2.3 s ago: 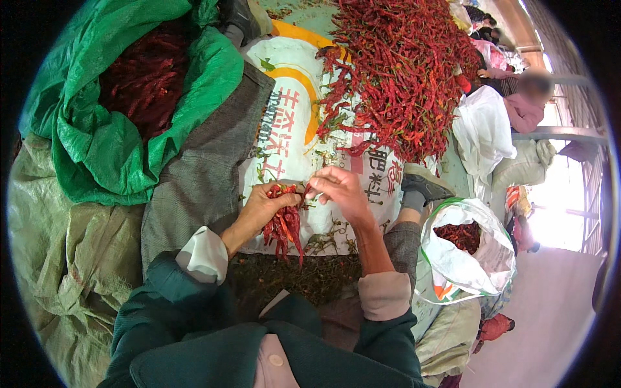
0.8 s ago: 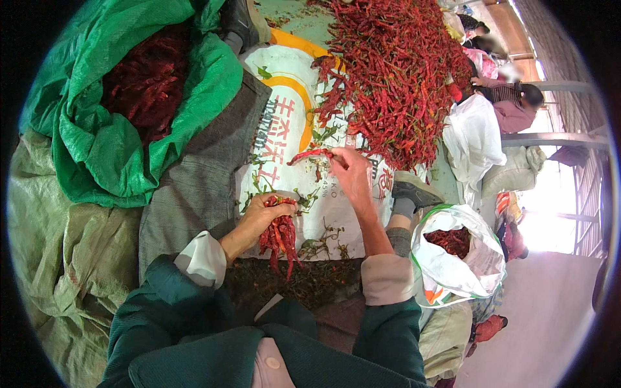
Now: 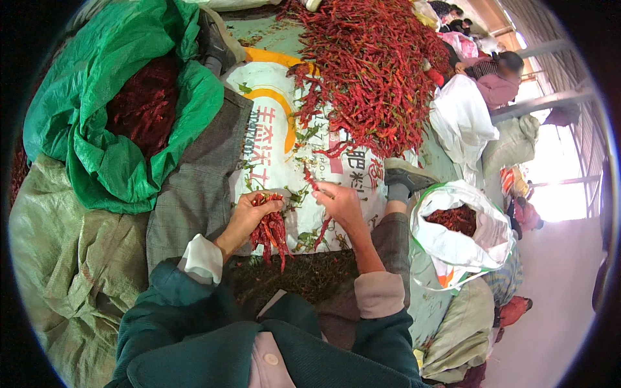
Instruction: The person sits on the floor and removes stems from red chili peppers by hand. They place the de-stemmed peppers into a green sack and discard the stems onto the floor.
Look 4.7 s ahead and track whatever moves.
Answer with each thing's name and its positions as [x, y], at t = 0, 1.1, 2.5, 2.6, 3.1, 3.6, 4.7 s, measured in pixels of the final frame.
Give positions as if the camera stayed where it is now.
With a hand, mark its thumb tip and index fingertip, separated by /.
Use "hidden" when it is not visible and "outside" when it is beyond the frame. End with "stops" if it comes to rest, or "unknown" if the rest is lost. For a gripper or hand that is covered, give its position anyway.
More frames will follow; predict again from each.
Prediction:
bunch of red chili peppers: [270, 228] [267, 231] [274, 245] [277, 250] [268, 258] [253, 227] [240, 227]
slender red chili pepper: [323, 230] [320, 235] [295, 236] [291, 240] hidden hidden hidden
heap of green chili stems: [296, 274] [296, 274] [296, 274] [296, 274] [296, 274] [296, 274] [311, 279]
left hand: [280, 202]/[282, 199] [275, 201]/[280, 202] [287, 218]/[287, 219] [292, 223]/[291, 223] [288, 249]/[288, 242] [264, 203]/[266, 202] [245, 191]/[247, 192]
right hand: [316, 191]/[318, 183] [323, 203]/[324, 199] [304, 212]/[305, 208] [297, 214]/[298, 211] [302, 225]/[299, 225] [356, 193]/[362, 181] [314, 313]/[314, 303]

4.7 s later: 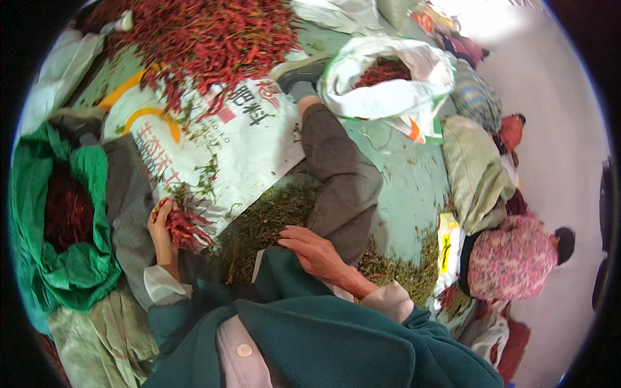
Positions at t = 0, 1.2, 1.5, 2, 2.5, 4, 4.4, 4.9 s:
bunch of red chili peppers: [186, 229] [186, 246] [177, 242] hidden hidden [201, 185] [183, 182] [196, 186]
heap of green chili stems: [267, 223] [359, 256] [351, 267] [343, 271] [338, 274] hidden hidden hidden
left hand: [167, 200]/[169, 199] [199, 226]/[198, 224] [192, 233]/[191, 226] [196, 246]/[186, 245] [188, 238]/[185, 234] [214, 162]/[215, 163] [191, 146]/[194, 148] [193, 152]/[197, 157]
right hand: [294, 251]/[286, 242] [356, 284]/[362, 270] [355, 299]/[361, 289] [345, 306]/[351, 293] [339, 301]/[347, 291] [369, 271]/[368, 270] [414, 145]/[412, 153] [185, 88]/[175, 78]

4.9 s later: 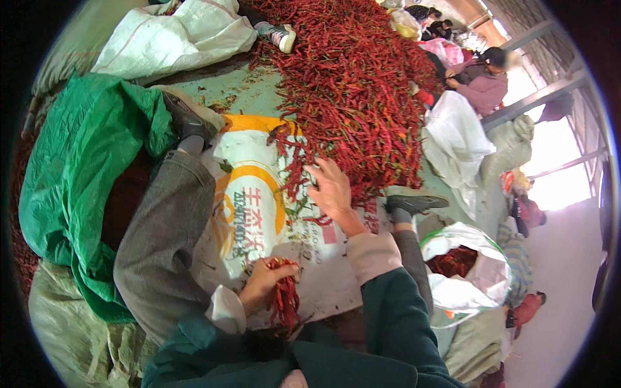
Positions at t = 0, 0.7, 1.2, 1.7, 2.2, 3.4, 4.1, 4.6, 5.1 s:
bunch of red chili peppers: [283, 296] [291, 293] [292, 300] [291, 299] [288, 299] [295, 297] [292, 292] [293, 306] [303, 294]
red chili pepper: hidden hidden hidden hidden [328, 227] [328, 289] [312, 271] [318, 297] hidden
left hand: [296, 267]/[296, 271] [303, 267]/[303, 268] [305, 274]/[305, 274] [303, 272]/[304, 273] [297, 272]/[297, 272] [302, 268]/[303, 265] [307, 270]/[307, 263] [309, 285]/[307, 282] [314, 294]/[312, 288]
right hand: [313, 186]/[310, 170] [322, 210]/[318, 208] [293, 195]/[297, 190] [457, 262]/[454, 257] [334, 220]/[336, 215] [324, 273]/[321, 271] [316, 263]/[317, 256] [314, 276]/[316, 275] [322, 279]/[323, 287]

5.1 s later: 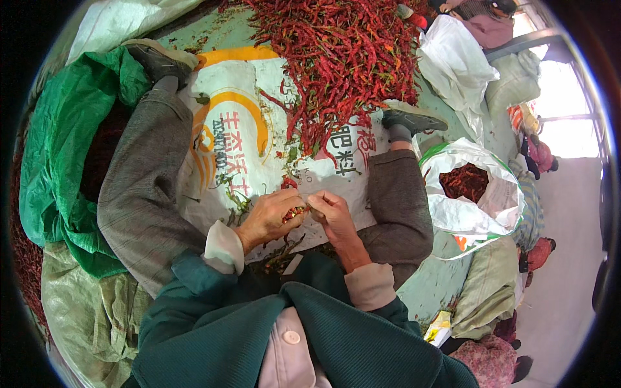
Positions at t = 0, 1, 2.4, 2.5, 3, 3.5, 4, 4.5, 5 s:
bunch of red chili peppers: [291, 213] [289, 227] [292, 235] [289, 232] [293, 227] [290, 231] [289, 233] [287, 236] [288, 227]
long wavy red chili pepper: hidden hidden [317, 144] [319, 154] [300, 186] [261, 183] [270, 193] hidden hidden
long wavy red chili pepper: hidden hidden hidden hidden hidden hidden hidden [322, 164] [295, 186]
left hand: [303, 212]/[301, 206] [299, 198]/[298, 199] [309, 214]/[303, 216] [307, 209]/[303, 210] [294, 192]/[304, 193] [299, 197]/[299, 200] [305, 215]/[304, 212] [300, 209]/[300, 211] [297, 200]/[295, 203]
right hand: [311, 195]/[314, 205] [328, 135]/[330, 135] [323, 139]/[326, 148] [327, 144]/[329, 153] [312, 194]/[316, 187] [306, 191]/[304, 194] [311, 192]/[312, 202] [338, 183]/[341, 180] [312, 197]/[309, 197]

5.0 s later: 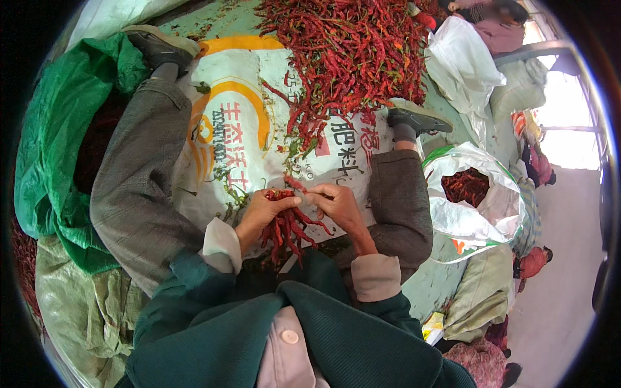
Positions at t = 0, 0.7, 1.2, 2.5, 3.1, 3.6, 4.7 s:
bunch of red chili peppers: [286, 226] [284, 236] [222, 169] hidden hidden hidden hidden
long wavy red chili pepper: [295, 183] [308, 183] [210, 101] hidden hidden hidden hidden
small green chili stem: hidden hidden hidden hidden [123, 166] [104, 139] hidden
left hand: [297, 199]/[295, 201] [297, 211]/[298, 210] [199, 130]/[211, 133] [58, 160]/[49, 151] [123, 164]/[124, 157] [92, 142]/[100, 136] [226, 224]/[251, 207]
right hand: [312, 196]/[309, 195] [306, 215]/[306, 216] [339, 189]/[336, 193] [323, 205]/[320, 206] [323, 206]/[318, 206] [319, 204]/[315, 204] [302, 217]/[291, 208]

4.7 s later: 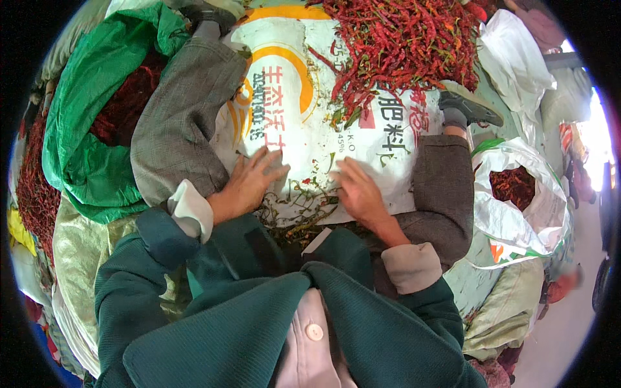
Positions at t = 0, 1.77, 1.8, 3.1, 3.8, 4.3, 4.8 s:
red chili pepper: hidden [353, 147] [352, 148] [315, 166] [323, 160] [322, 159] hidden
thin red chili pepper: hidden [342, 97] [342, 97] [342, 97] [346, 112] [311, 168] [317, 178]
left hand: [261, 187]/[290, 173] [314, 145]/[325, 142] [314, 146]/[325, 144] [321, 144]/[331, 141] [328, 160]/[333, 162] [331, 155]/[336, 158] [337, 184]/[335, 181]
right hand: [343, 191]/[332, 179] [374, 145]/[376, 138] [371, 147]/[373, 140] [353, 153]/[353, 151] [347, 117]/[352, 119] [337, 144]/[336, 143] [354, 167]/[349, 167]

